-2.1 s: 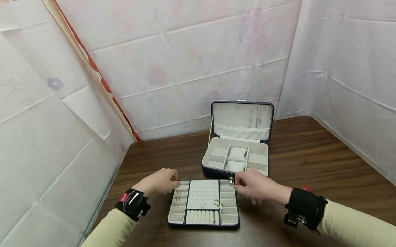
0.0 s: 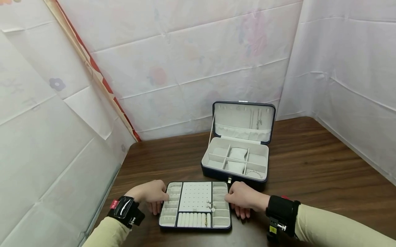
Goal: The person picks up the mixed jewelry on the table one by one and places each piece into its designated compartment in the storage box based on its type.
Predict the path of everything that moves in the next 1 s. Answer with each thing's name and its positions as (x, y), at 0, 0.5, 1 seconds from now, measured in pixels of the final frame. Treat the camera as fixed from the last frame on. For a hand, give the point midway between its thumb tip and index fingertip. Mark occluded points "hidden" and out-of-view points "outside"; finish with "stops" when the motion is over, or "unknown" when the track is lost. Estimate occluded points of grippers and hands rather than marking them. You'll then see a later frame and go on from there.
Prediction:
navy jewelry tray with white compartments: (196, 204) (191, 198) (194, 179)
left hand: (159, 203) (154, 195) (155, 178)
right hand: (226, 206) (222, 200) (226, 183)

